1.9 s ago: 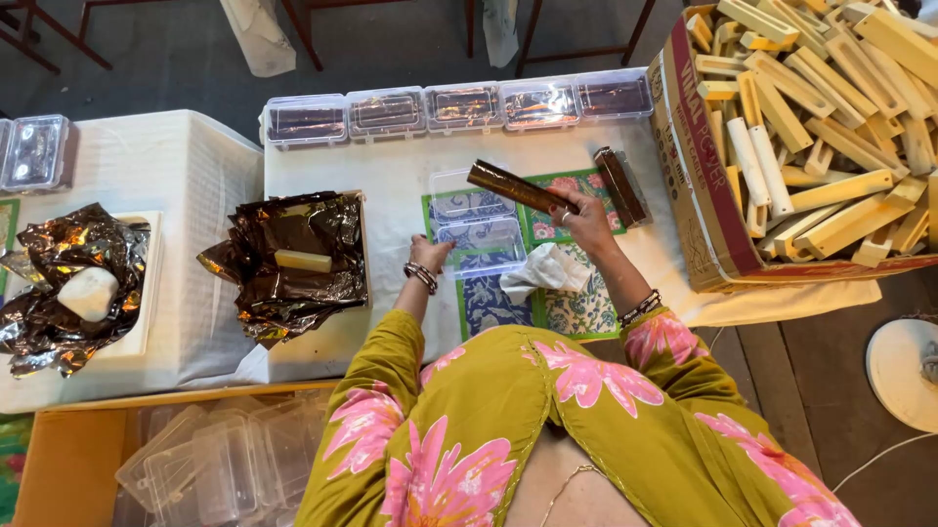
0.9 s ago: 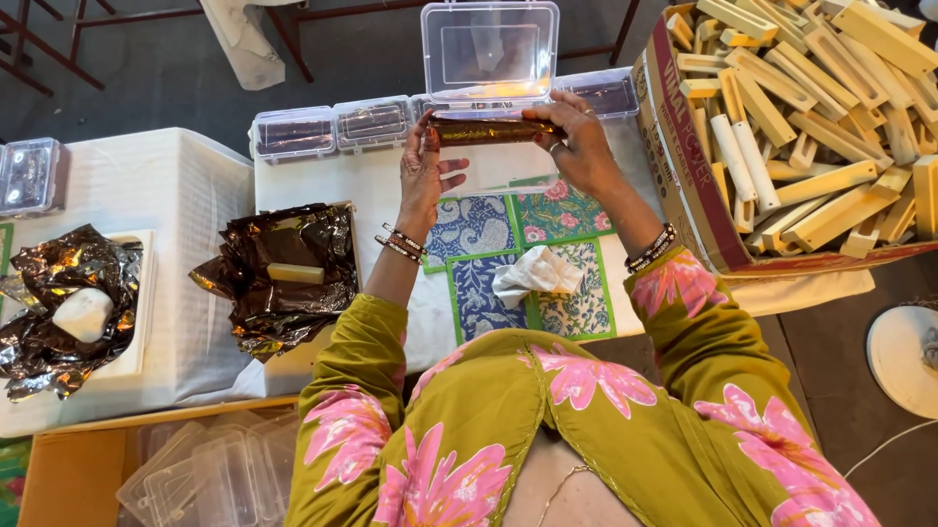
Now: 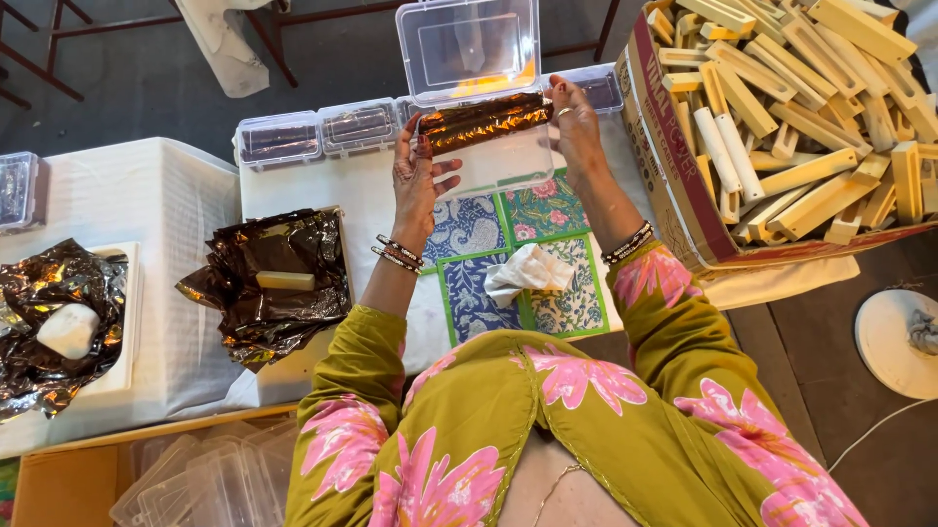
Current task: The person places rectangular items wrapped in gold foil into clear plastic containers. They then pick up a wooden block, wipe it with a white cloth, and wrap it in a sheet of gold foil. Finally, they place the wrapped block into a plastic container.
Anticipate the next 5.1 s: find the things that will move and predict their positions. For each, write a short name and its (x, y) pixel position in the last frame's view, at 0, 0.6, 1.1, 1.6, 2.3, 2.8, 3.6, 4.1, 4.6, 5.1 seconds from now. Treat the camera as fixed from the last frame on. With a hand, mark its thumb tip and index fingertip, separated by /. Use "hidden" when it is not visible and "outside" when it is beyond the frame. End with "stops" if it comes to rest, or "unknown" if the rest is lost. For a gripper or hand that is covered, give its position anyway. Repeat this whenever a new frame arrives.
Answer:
clear plastic hinged container: (481, 111) (483, 111) (496, 108) (490, 119) (409, 186) (438, 205) (452, 236) stops
gold foil-wrapped bar: (484, 123) (483, 130) (495, 133) (490, 138) (412, 197) (438, 219) (456, 237) stops
gold foil-wrapped bar: (605, 189) (605, 189) (605, 189) (605, 189) (590, 164) (599, 168) (593, 176) (510, 186) (485, 237) (468, 234)
left hand: (426, 138)/(420, 116) (439, 139)/(432, 116) (454, 146)/(443, 118) (448, 146)/(442, 132) (379, 210)/(374, 205) (407, 225)/(400, 221) (405, 241)/(380, 234) (461, 200)/(460, 140) (458, 250)/(463, 194) (456, 235)/(444, 216)
right hand: (557, 87)/(547, 79) (531, 138)/(533, 113) (499, 155)/(495, 123) (527, 126)/(531, 110) (594, 193)/(606, 180) (614, 192)/(614, 192) (593, 188)/(591, 186) (551, 188)/(523, 197) (529, 227)/(498, 247) (493, 249)/(484, 222)

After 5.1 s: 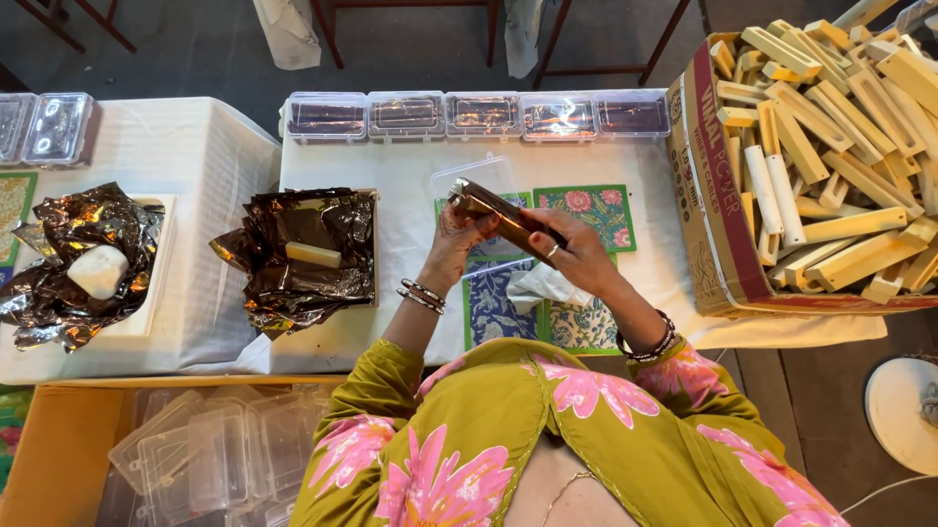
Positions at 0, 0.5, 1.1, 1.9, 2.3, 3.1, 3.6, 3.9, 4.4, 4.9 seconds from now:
clear plastic hinged container: (481, 227) (481, 227) (483, 225) (542, 146) (545, 131) (541, 130) (539, 123) (537, 120) (540, 137) (535, 143)
gold foil-wrapped bar: (485, 228) (485, 228) (484, 229) (543, 158) (543, 140) (538, 138) (540, 132) (539, 131) (531, 146) (532, 153)
gold foil-wrapped bar: (509, 218) (537, 215) (561, 227) (534, 188) (537, 176) (543, 177) (535, 169) (531, 168) (530, 185) (525, 189)
left hand: (493, 220)/(484, 200) (457, 235)/(436, 233) (447, 257)/(455, 256) (484, 176)/(492, 176) (480, 165)/(489, 163) (484, 166)/(483, 155) (490, 166)/(483, 149) (488, 159)/(484, 144) (477, 165)/(485, 157) (475, 172)/(484, 166)
right hand: (531, 237)/(525, 210) (552, 238)/(551, 211) (574, 248)/(575, 226) (553, 209)/(547, 184) (539, 208)/(546, 172) (508, 223)/(508, 195) (545, 191)/(537, 171) (538, 191)/(531, 166) (543, 186)/(530, 168) (537, 198)/(522, 177)

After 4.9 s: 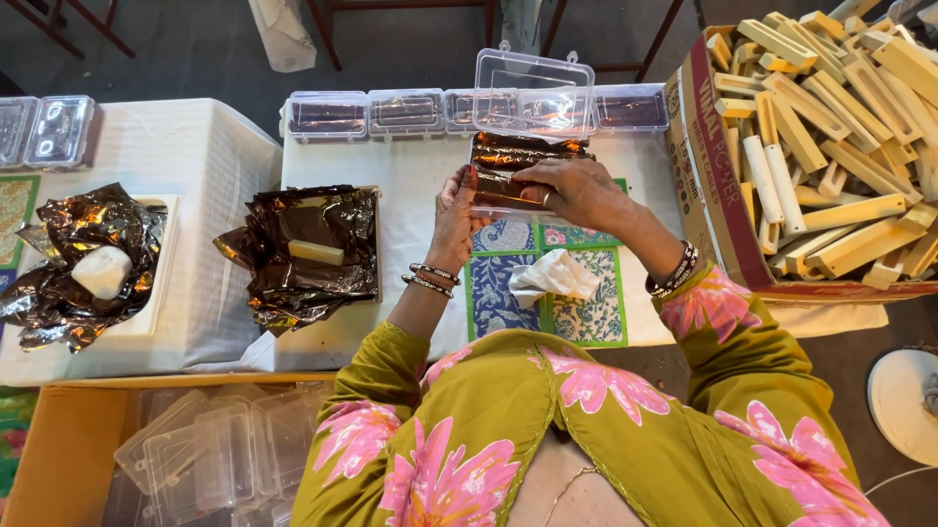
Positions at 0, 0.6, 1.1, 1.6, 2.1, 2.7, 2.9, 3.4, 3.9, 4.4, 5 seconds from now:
clear plastic hinged container: (529, 141) (531, 145) (529, 147) (546, 143) (537, 139) (533, 135) (533, 137) (529, 145) (537, 160) (533, 198) (523, 172)
gold foil-wrapped bar: (528, 151) (527, 154) (525, 157) (545, 158) (537, 156) (534, 152) (536, 152) (530, 161) (536, 176) (535, 184) (522, 156)
gold foil-wrapped bar: (520, 187) (522, 191) (526, 197) (543, 205) (537, 200) (534, 198) (536, 197) (533, 203) (534, 216) (532, 219) (524, 192)
left hand: (470, 171)/(479, 165) (471, 177)/(479, 170) (468, 177)/(479, 175) (476, 170)/(483, 155) (471, 155)/(480, 140) (463, 157)/(465, 142) (468, 156)/(475, 141) (470, 160)/(478, 147) (478, 169)/(487, 157) (438, 164)/(479, 159) (475, 160)/(467, 139)
right hand: (532, 196)/(517, 176) (530, 191)/(517, 172) (565, 145)/(573, 127) (628, 136)/(601, 122) (604, 136)/(596, 119) (616, 144)/(595, 115) (612, 151)/(597, 120) (594, 157)/(588, 127) (612, 139)/(585, 141) (607, 147)/(586, 162) (580, 176)/(572, 157)

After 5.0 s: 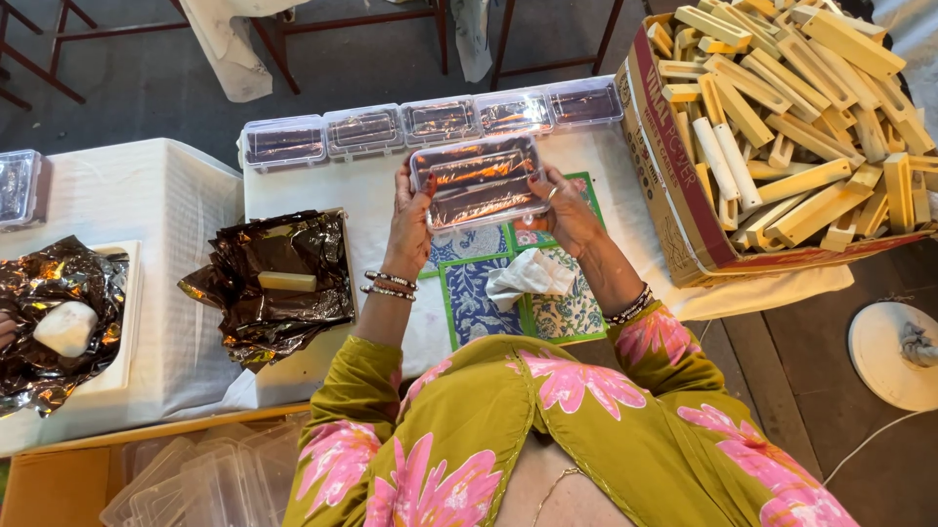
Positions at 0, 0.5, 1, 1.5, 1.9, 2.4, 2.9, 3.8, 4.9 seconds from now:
clear plastic hinged container: (478, 183) (496, 157) (505, 153) (495, 158) (488, 161) (488, 156) (497, 172) (501, 233) (373, 151)
gold foil-wrapped bar: (475, 167) (494, 141) (502, 135) (493, 144) (487, 150) (486, 143) (497, 157) (501, 222) (371, 138)
gold foil-wrapped bar: (482, 202) (497, 182) (508, 172) (498, 182) (487, 179) (490, 173) (499, 190) (501, 246) (375, 165)
left hand: (429, 176)/(420, 156) (439, 157)/(417, 124) (443, 163)/(435, 119) (439, 173)/(412, 127) (427, 161)/(418, 128) (433, 158)/(420, 126) (455, 192)/(424, 163) (490, 273)/(473, 235) (366, 175)/(362, 180)
right hand: (533, 181)/(525, 162) (552, 152)/(547, 132) (569, 147)/(546, 142) (534, 180)/(567, 129) (509, 219)/(517, 177) (516, 212)/(526, 162) (551, 187)/(556, 159) (547, 243)/(548, 224) (489, 280)/(490, 242)

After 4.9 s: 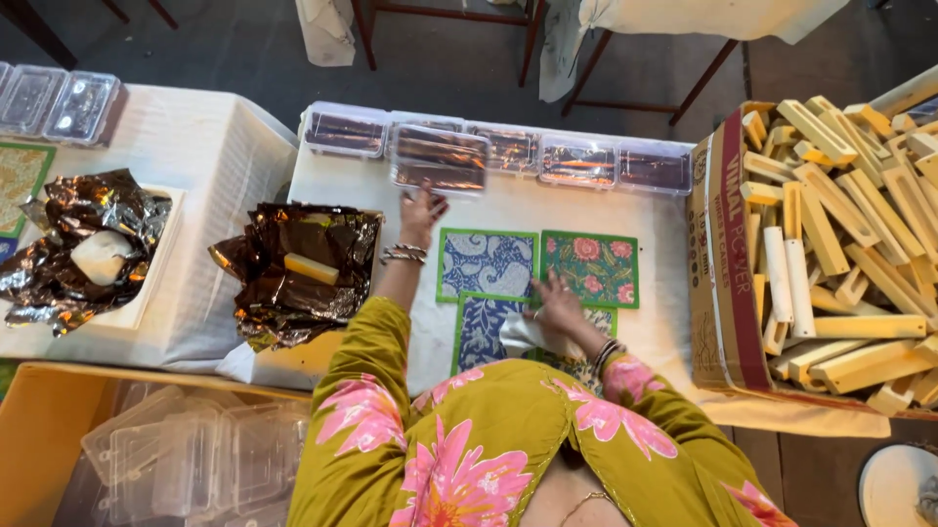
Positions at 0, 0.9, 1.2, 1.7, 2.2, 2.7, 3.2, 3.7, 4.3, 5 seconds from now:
clear plastic hinged container: (440, 158) (333, 117) stops
gold foil-wrapped bar: (441, 146) (332, 105) stops
gold foil-wrapped bar: (438, 173) (335, 127) stops
pale yellow wooden block: (869, 326) (869, 326) (869, 326) (869, 326) (869, 326) (869, 326) (869, 326) (869, 326) (893, 311) (810, 230)
left hand: (427, 181)/(421, 184) (315, 129)/(322, 137) (325, 132)/(326, 138) (373, 125)/(335, 127) (487, 312)/(496, 277) (491, 316)/(501, 279) (490, 315)/(502, 280) (499, 318)/(502, 281) (502, 321)/(508, 285) (500, 324)/(505, 290)
right hand: (522, 315)/(531, 276) (512, 306)/(524, 261) (516, 309)/(526, 263) (517, 305)/(529, 261) (519, 296)/(529, 254) (582, 261)/(590, 245) (763, 275)/(764, 264) (901, 310)/outside (925, 309)/outside (832, 262)/(861, 236)

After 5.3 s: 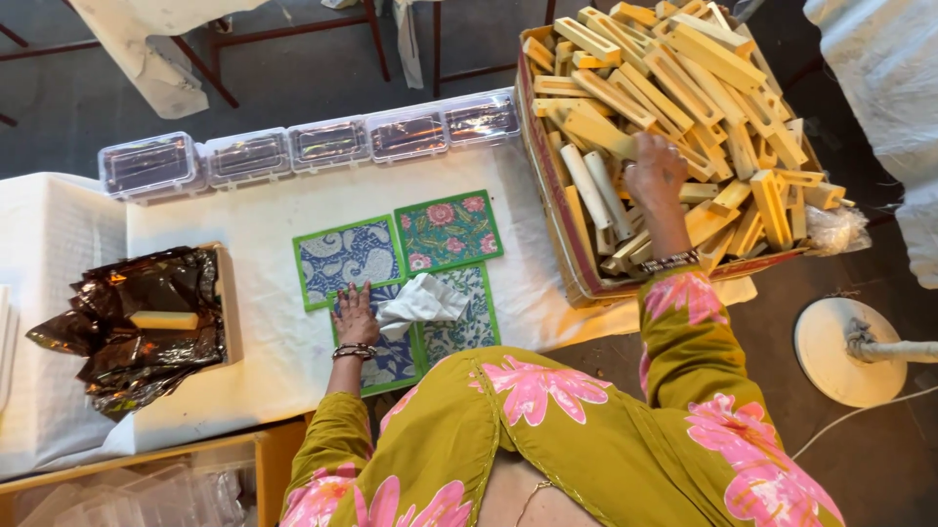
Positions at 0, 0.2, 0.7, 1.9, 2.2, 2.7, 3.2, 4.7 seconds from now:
white wiping cloth: (421, 303) (421, 303) (421, 303) (424, 240) (365, 274) (380, 285) (383, 298) (373, 248)
pale yellow wooden block: (602, 133) (586, 132) (373, 286) (371, 270) (366, 215) (371, 229) (321, 232) (344, 235)
left hand: (370, 313)/(367, 279) (373, 314)/(368, 280) (342, 294)/(339, 275) (349, 291)/(352, 291) (341, 255)/(353, 255) (348, 266)/(371, 259) (318, 261)/(316, 248) (306, 253)/(333, 250)
right hand: (640, 167)/(639, 139) (614, 167)/(620, 137) (395, 274)/(377, 265) (407, 252)/(407, 241) (313, 263)/(310, 237) (359, 216)/(360, 192) (355, 291)/(336, 268) (329, 226)/(329, 212)

